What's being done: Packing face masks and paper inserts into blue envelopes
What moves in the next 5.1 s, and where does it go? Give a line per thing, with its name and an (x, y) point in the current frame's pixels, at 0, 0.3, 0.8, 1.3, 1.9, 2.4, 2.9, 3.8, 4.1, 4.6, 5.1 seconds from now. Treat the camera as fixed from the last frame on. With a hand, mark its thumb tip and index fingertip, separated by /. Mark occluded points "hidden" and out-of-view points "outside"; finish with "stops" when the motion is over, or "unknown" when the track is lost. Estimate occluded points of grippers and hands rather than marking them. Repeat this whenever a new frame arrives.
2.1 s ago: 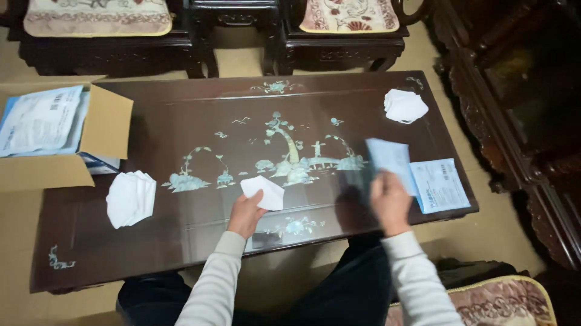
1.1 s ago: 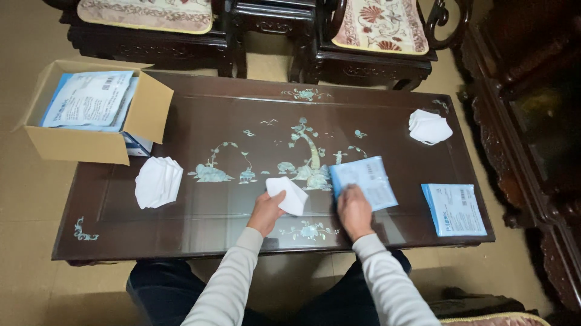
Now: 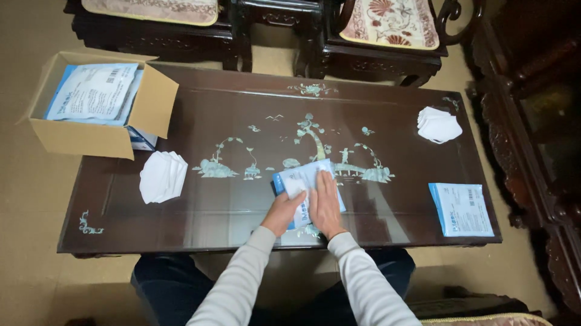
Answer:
blue plastic envelope: (309, 191) (309, 189) (309, 191) (307, 195) (375, 192) stops
white folded face mask: hidden hidden hidden hidden hidden hidden (208, 183) (283, 173) (284, 194) stops
left hand: (312, 187)/(308, 190) (306, 194)/(299, 190) (302, 193)/(298, 190) (288, 194)/(278, 187) (165, 185)/(141, 181) (164, 186)/(145, 179) (204, 194)/(199, 189) (281, 187)/(280, 186) (276, 187)/(277, 181) (281, 184)/(278, 182) (281, 185)/(279, 183)
right hand: (311, 191)/(318, 173) (309, 193)/(316, 174) (305, 195)/(311, 177) (295, 199)/(305, 178) (363, 191)/(370, 178) (361, 192)/(371, 181) (359, 185)/(371, 175) (291, 188)/(289, 187) (295, 187)/(293, 184) (345, 180)/(350, 173) (350, 192)/(355, 189)

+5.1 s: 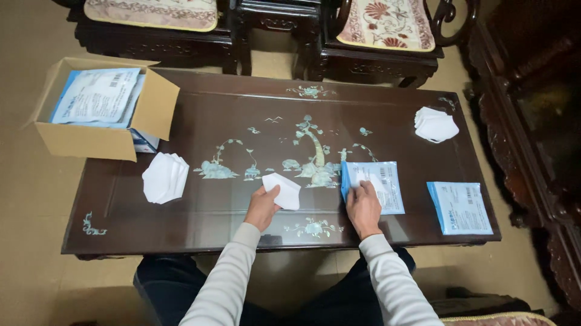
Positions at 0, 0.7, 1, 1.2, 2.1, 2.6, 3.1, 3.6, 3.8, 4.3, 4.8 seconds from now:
blue plastic envelope: (373, 187) (325, 184) (314, 189) (304, 188) (301, 191) (301, 191) (301, 194) (364, 186) stops
white folded face mask: (282, 191) (299, 200) (295, 196) (285, 197) hidden hidden hidden hidden hidden hidden hidden
left hand: (280, 185)/(279, 183) (293, 195)/(291, 197) (290, 194)/(289, 194) (282, 181)/(284, 185) (296, 190)/(291, 188) (290, 192)/(290, 190) (279, 188)/(274, 185) (264, 187)/(263, 181) (245, 183)/(247, 180) (166, 187)/(141, 180) (237, 180)/(232, 179)
right hand: (349, 192)/(354, 189) (320, 192)/(320, 191) (301, 201)/(303, 200) (302, 192)/(308, 184) (301, 193)/(306, 174) (296, 197)/(299, 178) (292, 198)/(298, 178) (354, 187)/(361, 172) stops

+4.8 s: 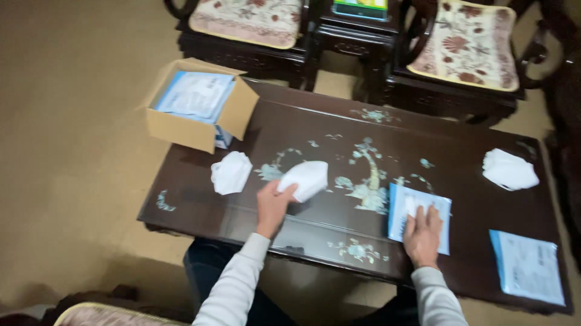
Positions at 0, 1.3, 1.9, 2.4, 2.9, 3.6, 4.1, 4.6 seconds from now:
blue plastic envelope: (419, 218) (419, 218) (419, 218) (420, 217) (409, 213) (356, 209) stops
white folded face mask: (304, 180) (336, 191) (332, 204) (331, 202) (338, 207) (327, 203) hidden hidden
left hand: (295, 186)/(290, 185) (333, 202)/(333, 202) (319, 189)/(329, 191) (331, 197)/(328, 197) (339, 201)/(337, 201) (330, 198)/(328, 199) (357, 202)/(350, 204) (348, 206)/(344, 206)
right hand: (409, 217)/(421, 207) (339, 202)/(338, 206) (342, 202)/(347, 199) (396, 208)/(409, 202) (384, 213)/(386, 216) (344, 211)/(348, 208) (357, 207)/(368, 190) (353, 208)/(363, 191)

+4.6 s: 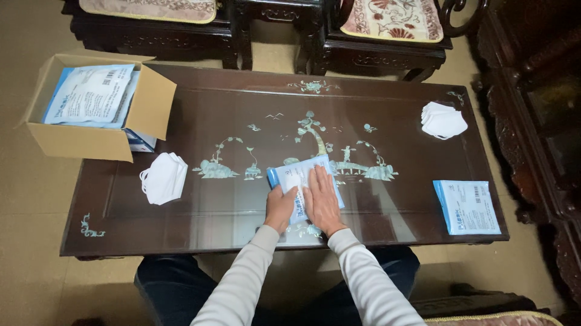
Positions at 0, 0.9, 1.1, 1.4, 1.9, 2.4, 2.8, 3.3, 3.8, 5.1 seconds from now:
blue plastic envelope: (305, 188) (306, 190) (306, 191) (317, 187) (376, 185) stops
white folded face mask: hidden hidden hidden hidden hidden hidden (177, 175) (285, 177) (282, 170) (280, 185)
left hand: (299, 188)/(295, 188) (293, 190)/(286, 200) (290, 191)/(282, 194) (261, 184)/(260, 179) (226, 179)/(228, 176) (171, 190)/(145, 184) (172, 185)/(169, 183) (273, 183)/(273, 181) (280, 183)/(279, 183) (280, 179)/(276, 177)
right hand: (304, 189)/(310, 169) (300, 191)/(305, 173) (299, 193)/(303, 175) (308, 189)/(314, 170) (367, 184)/(376, 172) (366, 184)/(375, 173) (365, 185)/(374, 172) (364, 182)/(375, 172) (286, 179)/(286, 182) (351, 176)/(359, 169)

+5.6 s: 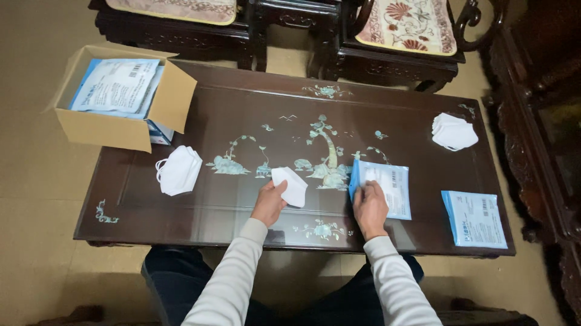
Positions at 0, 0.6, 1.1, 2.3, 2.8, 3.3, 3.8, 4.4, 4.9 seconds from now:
blue plastic envelope: (379, 189) (327, 185) (314, 187) (315, 189) (315, 191) (381, 191) stops
white folded face mask: (290, 186) (300, 193) (293, 188) hidden hidden hidden hidden hidden hidden
left hand: (288, 180)/(287, 178) (299, 189)/(295, 189) (296, 181)/(295, 181) (305, 188)/(298, 195) (279, 184)/(274, 180) (216, 175)/(215, 175) (182, 181)/(166, 178) (284, 182)/(283, 180) (293, 186)/(291, 187)
right hand: (357, 188)/(360, 189) (313, 192)/(315, 193) (315, 187)/(324, 169) (309, 191)/(315, 173) (304, 193)/(313, 174) (373, 190)/(381, 178) (373, 190)/(381, 178) (373, 186)/(384, 176) (300, 179)/(303, 186)

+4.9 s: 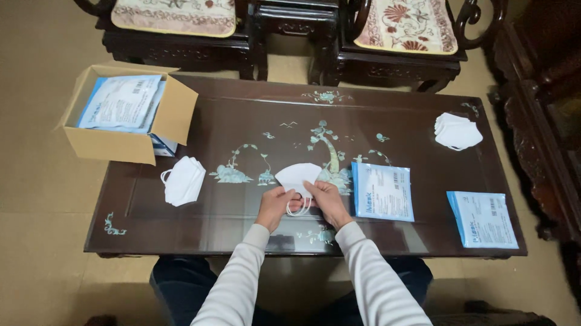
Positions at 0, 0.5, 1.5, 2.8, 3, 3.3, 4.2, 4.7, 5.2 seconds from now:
blue plastic envelope: (382, 192) (382, 192) (382, 192) (340, 189) (323, 193) (316, 194) stops
white folded face mask: (299, 178) (297, 178) (291, 193) (310, 201) (300, 199) (294, 197) hidden hidden hidden
left hand: (295, 190)/(294, 191) (296, 191)/(296, 193) (294, 185)/(289, 184) (309, 196)/(308, 198) (301, 193)/(301, 193) (295, 174)/(300, 183) (313, 191)/(308, 189) (307, 193)/(302, 193) (308, 192)/(302, 194)
right hand: (303, 183)/(306, 190) (300, 190)/(300, 190) (310, 186)/(313, 180) (328, 197)/(330, 198) (306, 203)/(310, 203) (317, 190)/(326, 173) (316, 193)/(323, 173) (314, 194)/(319, 174) (312, 194)/(316, 176)

